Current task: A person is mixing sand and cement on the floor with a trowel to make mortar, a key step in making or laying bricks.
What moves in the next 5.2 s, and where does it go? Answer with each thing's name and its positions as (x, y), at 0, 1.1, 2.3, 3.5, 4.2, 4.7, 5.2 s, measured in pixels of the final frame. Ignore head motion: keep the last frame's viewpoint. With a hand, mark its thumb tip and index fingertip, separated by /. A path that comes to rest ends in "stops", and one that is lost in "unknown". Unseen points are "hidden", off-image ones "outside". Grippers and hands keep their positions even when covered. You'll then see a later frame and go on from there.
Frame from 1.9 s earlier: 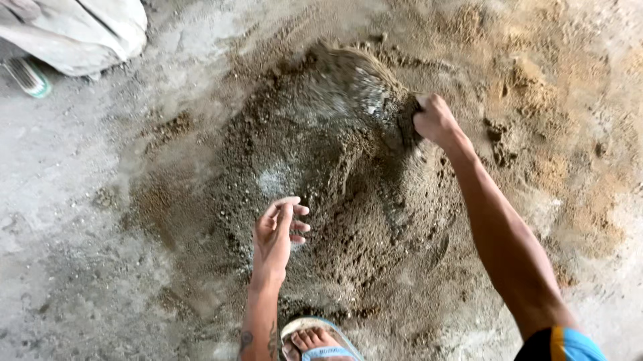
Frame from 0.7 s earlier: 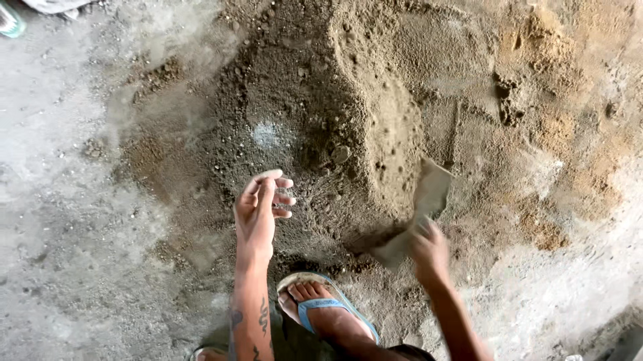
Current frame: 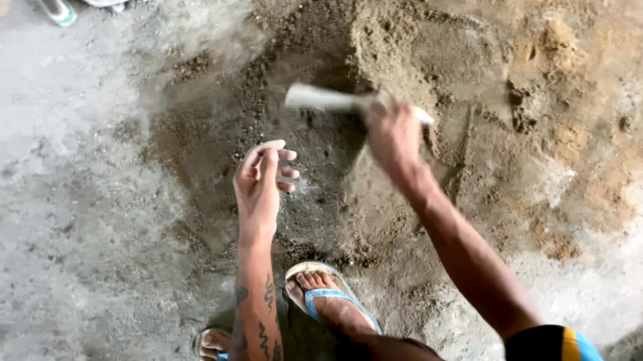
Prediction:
flat rectangular metal trowel: (357, 103) (289, 206) (313, 173) (355, 147) (322, 94) (407, 135) (391, 152)
pile of sand and cement mix: (392, 110) (393, 113) (390, 136) (418, 140) (418, 142) (421, 131) (423, 139)
left hand: (272, 148)/(284, 145) (274, 205)/(274, 198) (303, 194)/(314, 178) (367, 173)/(366, 156) (311, 103)/(308, 103) (386, 157)/(401, 146) (371, 158)/(373, 145)
right hand: (385, 119)/(374, 114) (413, 183)/(405, 177) (448, 189)/(436, 181) (492, 195)/(479, 192) (460, 177)/(451, 168) (451, 167)/(442, 162) (452, 170)/(446, 164)

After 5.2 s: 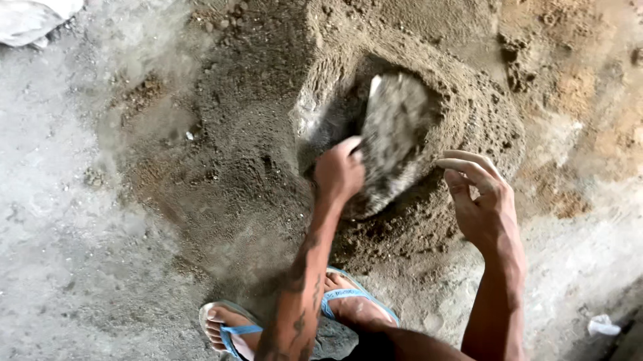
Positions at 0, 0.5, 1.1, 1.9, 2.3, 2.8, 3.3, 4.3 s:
flat rectangular metal trowel: (380, 145) (297, 173) (399, 150) (418, 179) (328, 180) (456, 161) (360, 244) (505, 251)
pile of sand and cement mix: (412, 125) (412, 132) (415, 137) (428, 151) (428, 156) (433, 141) (455, 165) (455, 150)
left hand: (359, 157)/(359, 140) (273, 200)/(279, 180) (384, 180)/(399, 175) (416, 203)/(415, 173) (317, 189)/(320, 172) (447, 194)/(448, 172) (377, 252)/(377, 253) (379, 176)/(395, 164)
right hand: (447, 171)/(439, 163) (476, 207)/(468, 194) (479, 222)/(470, 209) (481, 238)/(475, 227) (506, 249)/(498, 241) (497, 218)/(490, 207) (381, 271)/(379, 273) (483, 259)/(478, 255)

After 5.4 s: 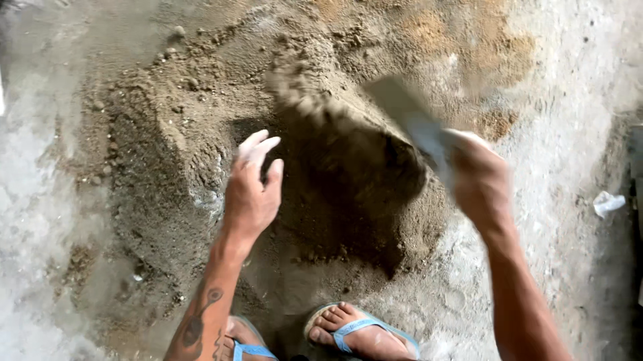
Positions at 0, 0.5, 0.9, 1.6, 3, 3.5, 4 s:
flat rectangular metal trowel: (422, 130) (417, 185) (476, 159) (322, 144) (203, 197) (194, 231) (238, 145)
pile of sand and cement mix: (311, 135) (305, 146) (284, 141) (251, 148) (238, 154) (268, 144) (242, 156)
left hand: (275, 159)/(278, 142) (282, 191)/(289, 175) (210, 208)/(214, 189) (183, 226)/(192, 207) (189, 214)/(189, 195) (198, 232)/(205, 226) (234, 184)/(233, 158)
right hand: (445, 146)/(434, 140) (406, 215)/(401, 200) (479, 174)/(481, 180) (347, 172)/(329, 155) (241, 297)/(229, 289) (267, 280)/(255, 273) (266, 283)/(256, 274)

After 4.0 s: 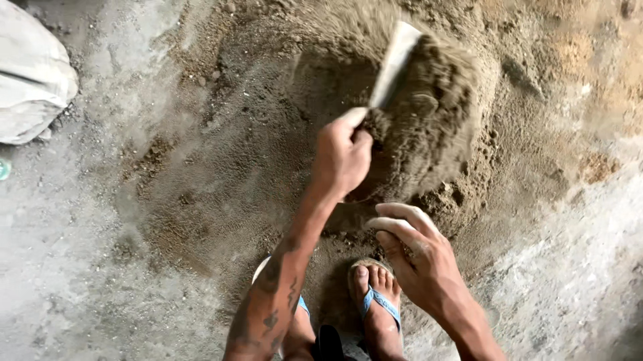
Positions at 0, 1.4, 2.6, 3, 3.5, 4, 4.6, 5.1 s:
flat rectangular metal trowel: (382, 95) (304, 240) (251, 60) (363, 49) (311, 107) (369, 97) (383, 143) (396, 188)
pile of sand and cement mix: (397, 105) (415, 122) (409, 118) (422, 107) (415, 110) (443, 108) (437, 106) (446, 120)
left hand: (362, 132)/(365, 107) (298, 245)/(289, 232) (238, 61)/(243, 53) (336, 47)/(352, 41) (295, 120)/(300, 115) (345, 106)/(352, 84) (366, 152)/(376, 136) (428, 187)/(424, 188)
right hand: (380, 236)/(367, 224) (461, 257)/(451, 244) (423, 223)/(414, 211) (410, 213)/(400, 205) (418, 218)/(408, 210) (427, 227)/(415, 218) (428, 238)/(416, 228) (512, 228)/(537, 196)

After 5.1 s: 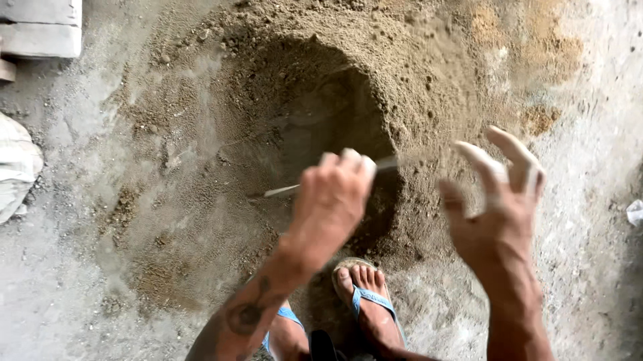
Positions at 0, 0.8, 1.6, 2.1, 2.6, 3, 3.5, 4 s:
flat rectangular metal trowel: (332, 178) (486, 209) (404, 33) (391, 136) (389, 154) (466, 58) (367, 97) (481, 132)
pile of sand and cement mix: (357, 105) (371, 117) (367, 102) (356, 110) (362, 112) (347, 113) (357, 117) (356, 115)
left hand: (359, 169)/(358, 171) (341, 145)/(339, 117) (293, 149)/(293, 132) (294, 148)/(296, 135) (304, 150)/(306, 137) (280, 151)/(283, 141) (290, 152)/(294, 141) (291, 154)/(298, 157)
right hand: (438, 187)/(449, 152) (486, 207)/(486, 201) (426, 43)/(412, 62) (406, 143)/(384, 137) (404, 149)/(398, 153) (473, 60)/(466, 58) (374, 111)/(358, 106) (488, 154)/(483, 156)

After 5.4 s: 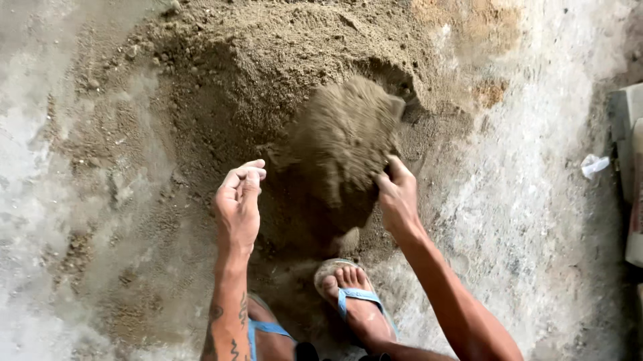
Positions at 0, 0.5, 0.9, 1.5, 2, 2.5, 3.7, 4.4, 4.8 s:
flat rectangular metal trowel: (367, 155) (310, 94) (331, 160) (309, 114) (383, 60) (288, 157) (386, 94) (372, 143) (296, 157)
pile of sand and cement mix: (306, 110) (294, 120) (296, 125) (299, 116) (292, 113) (302, 116) (290, 114) (275, 125) (272, 122)
left hand: (253, 171)/(263, 174) (205, 195)/(216, 193) (217, 186)/(228, 187) (227, 183)/(239, 183) (221, 181)/(234, 180) (198, 193)/(212, 191) (212, 197)/(226, 197) (193, 229)/(206, 226) (197, 239)/(209, 236)
right hand: (374, 174)/(370, 157) (323, 111)/(313, 100) (344, 164)/(324, 163) (334, 127)/(338, 114) (396, 70)/(391, 66) (294, 172)/(282, 168) (412, 104)/(400, 99) (384, 152)/(377, 136) (318, 176)/(305, 168)

